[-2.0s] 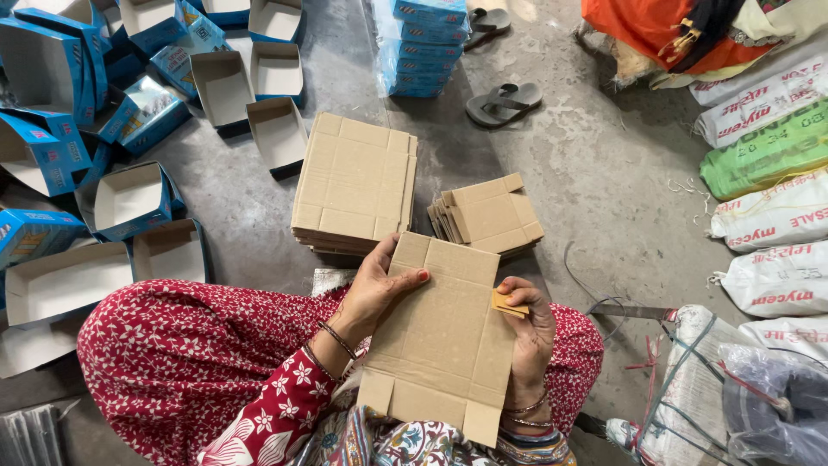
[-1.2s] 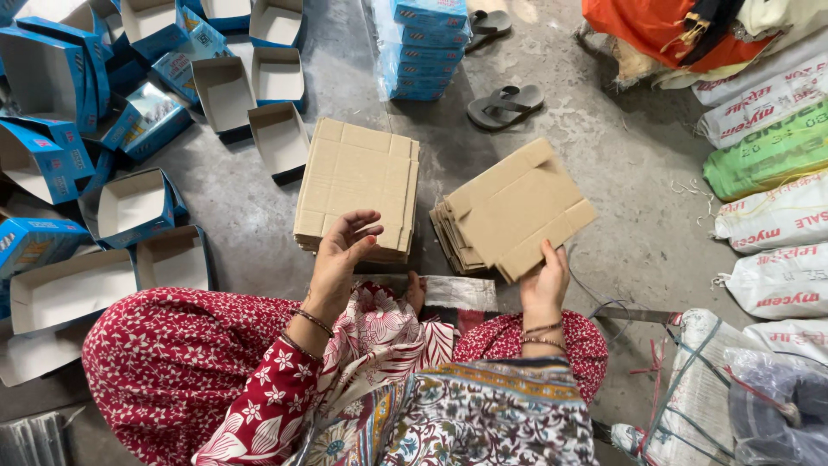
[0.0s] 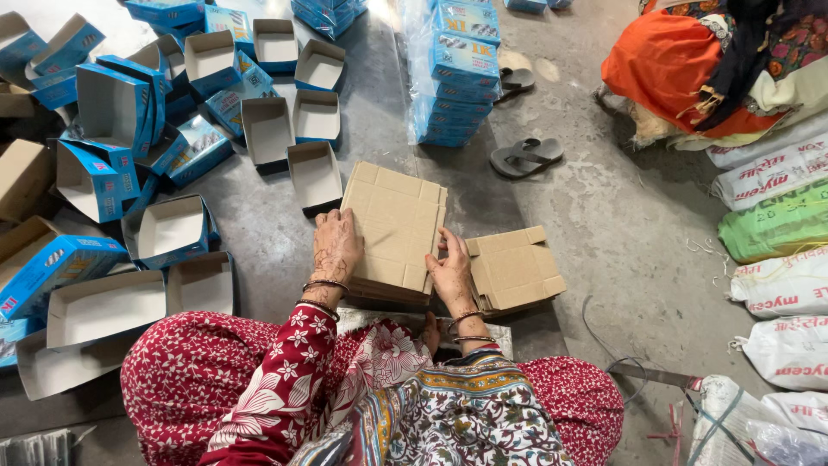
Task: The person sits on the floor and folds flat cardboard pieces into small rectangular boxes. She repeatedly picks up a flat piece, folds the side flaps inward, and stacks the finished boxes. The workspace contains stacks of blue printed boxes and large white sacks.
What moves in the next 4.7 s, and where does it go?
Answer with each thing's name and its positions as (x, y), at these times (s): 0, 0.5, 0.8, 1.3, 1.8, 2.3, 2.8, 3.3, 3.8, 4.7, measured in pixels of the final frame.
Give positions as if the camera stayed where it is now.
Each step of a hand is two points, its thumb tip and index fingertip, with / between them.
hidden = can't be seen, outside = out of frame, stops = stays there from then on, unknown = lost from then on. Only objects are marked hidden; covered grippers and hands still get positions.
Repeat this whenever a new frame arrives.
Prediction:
bunch of flat brown cardboard blanks: (392, 227) (392, 229) (404, 208) (409, 220) (523, 277) (465, 338) (461, 395) (466, 387) (471, 278) (469, 393)
left hand: (360, 237)/(349, 211) (365, 239)/(356, 201) (367, 223)/(350, 186) (376, 218)/(367, 189) (430, 315)/(461, 268) (421, 277)/(422, 267) (431, 294)/(432, 271) (428, 315)/(433, 277) (420, 291)/(411, 278) (439, 314)/(435, 302)
right hand: (426, 251)/(437, 220) (425, 252)/(445, 220) (435, 242)/(443, 214) (439, 237)/(439, 225) (497, 267)/(514, 251) (500, 337)/(511, 300) (515, 356)/(518, 354) (519, 327)/(518, 309) (468, 362)/(475, 342) (528, 345)/(538, 337)

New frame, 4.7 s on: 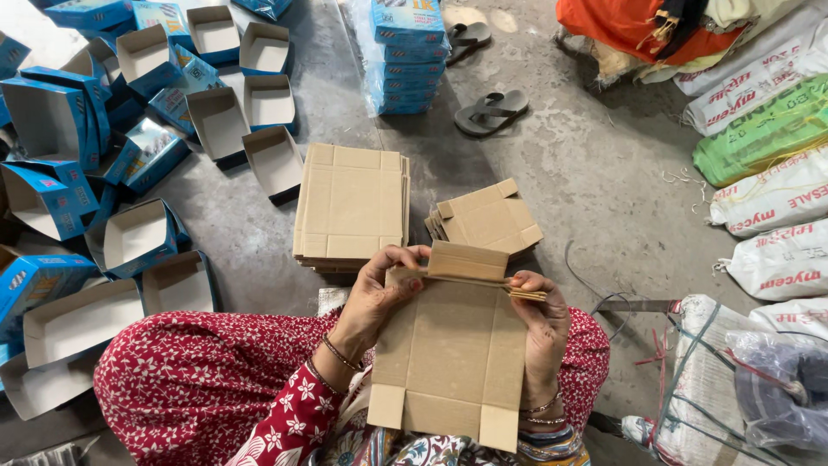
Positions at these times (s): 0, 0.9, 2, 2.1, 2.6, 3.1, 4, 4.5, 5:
bunch of flat brown cardboard blanks: (450, 347) (522, 192) (494, 223) stops
bunch of flat brown cardboard blanks: (351, 202) (351, 202) (351, 202) (357, 206) (369, 181) (389, 201) (442, 308) (429, 367) (449, 374)
left hand: (418, 280)/(415, 270) (368, 249)/(371, 234) (340, 218)/(322, 187) (343, 217)/(324, 189) (341, 203)/(335, 186) (363, 208)/(356, 188) (407, 258)/(403, 244) (415, 257)/(419, 250) (418, 287)/(407, 268)
right hand: (515, 299)/(522, 289) (546, 217)/(547, 207) (402, 229)/(411, 193) (406, 231)/(416, 197) (422, 222)/(419, 190) (435, 210)/(440, 198) (484, 299)/(491, 262) (513, 312)/(512, 300) (511, 285)/(518, 283)

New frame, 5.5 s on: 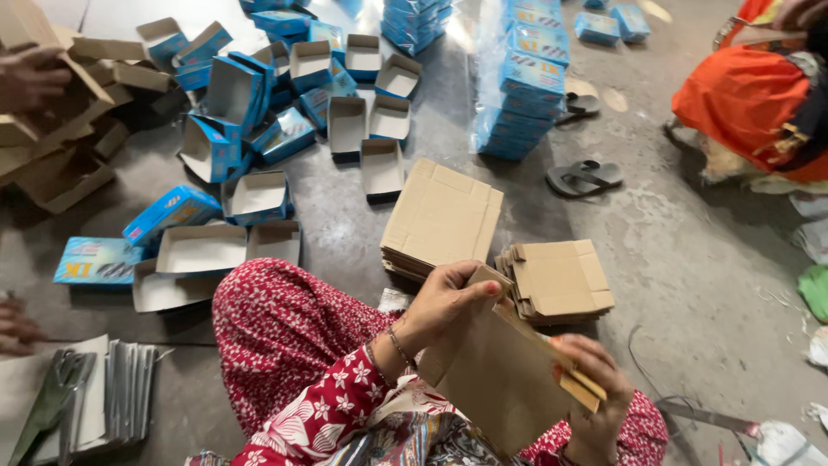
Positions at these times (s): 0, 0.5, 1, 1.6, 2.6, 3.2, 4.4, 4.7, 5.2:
bunch of flat brown cardboard blanks: (505, 369) (515, 376) (547, 269) (487, 336) (480, 360) (478, 353) (580, 247) (551, 267) (551, 259)
left hand: (494, 288)/(500, 289) (499, 306)/(520, 295) (503, 316)/(505, 267) (454, 275)/(462, 272) (467, 304)/(472, 279) (475, 287)/(477, 272) (422, 258)/(426, 240) (402, 253)/(407, 240) (400, 232)/(393, 200)
right hand: (554, 364)/(564, 342) (579, 344)/(594, 328) (564, 344)/(568, 326) (577, 352)/(567, 317) (546, 357)/(557, 319) (544, 355)/(549, 349) (591, 275)/(597, 266) (543, 291)/(548, 288) (479, 258)/(494, 235)

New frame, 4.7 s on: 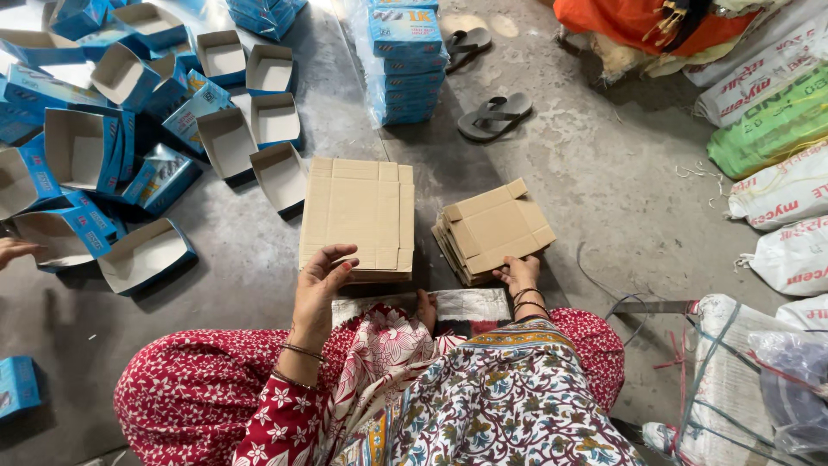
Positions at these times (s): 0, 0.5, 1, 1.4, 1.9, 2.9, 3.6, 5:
bunch of flat brown cardboard blanks: (498, 227) (480, 226) stops
bunch of flat brown cardboard blanks: (357, 215) (357, 215) (357, 215) (358, 224) (357, 229) (483, 229) (455, 317) (447, 387)
left hand: (348, 264)/(348, 248) (340, 239)/(320, 209) (361, 242)/(336, 212) (357, 236)/(330, 206) (350, 223)/(315, 195) (428, 271)/(441, 231) (436, 273)/(432, 255) (432, 276)/(444, 274)
right hand: (499, 246)/(503, 241) (428, 237)/(435, 209) (417, 246)/(428, 210) (405, 252)/(416, 210) (408, 246)/(408, 224) (500, 235)/(513, 203) (504, 299)/(515, 257) (518, 358)/(512, 338)

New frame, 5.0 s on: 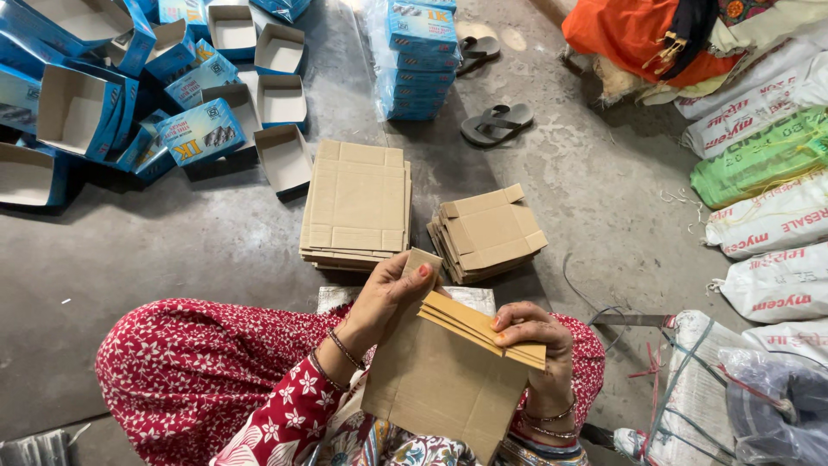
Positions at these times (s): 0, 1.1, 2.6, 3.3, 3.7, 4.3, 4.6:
bunch of flat brown cardboard blanks: (453, 362) (471, 250) (451, 354) (451, 355) (428, 320) (489, 216) (491, 221)
left hand: (426, 268)/(437, 268) (452, 322)/(440, 276) (440, 306)/(433, 292) (434, 312)/(430, 309) (404, 289)/(405, 283) (355, 255)/(358, 238) (334, 236)/(331, 216)
right hand: (503, 355)/(500, 336) (508, 306)/(520, 287) (516, 324)/(524, 300) (519, 326)/(527, 318) (490, 325)/(491, 296) (501, 236)/(506, 229) (506, 251)/(543, 239)

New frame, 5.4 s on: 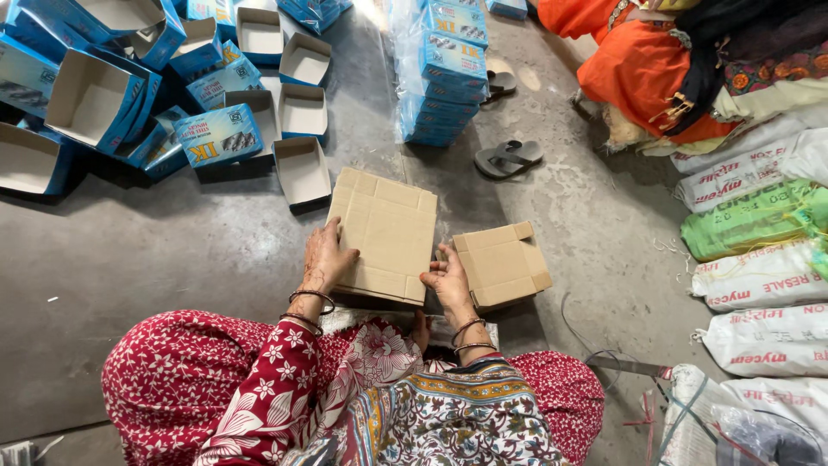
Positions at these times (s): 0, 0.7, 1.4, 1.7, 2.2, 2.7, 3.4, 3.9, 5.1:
bunch of flat brown cardboard blanks: (380, 234) (414, 240) (512, 307) (475, 377) (473, 410) (479, 399) (478, 395) (472, 296) (475, 418)
left hand: (362, 247)/(341, 207) (370, 232)/(374, 204) (430, 304)/(434, 260) (434, 312)/(433, 303) (441, 324)/(434, 302) (443, 323)/(443, 310) (411, 308)/(433, 290) (412, 296)/(406, 284) (433, 344)/(427, 341)
right hand: (417, 271)/(436, 237) (430, 248)/(430, 236) (510, 327)/(523, 303) (512, 364)/(519, 328) (537, 365)/(530, 351) (518, 378)/(520, 337) (523, 339)/(519, 321) (460, 384)/(470, 356) (517, 364)/(531, 342)

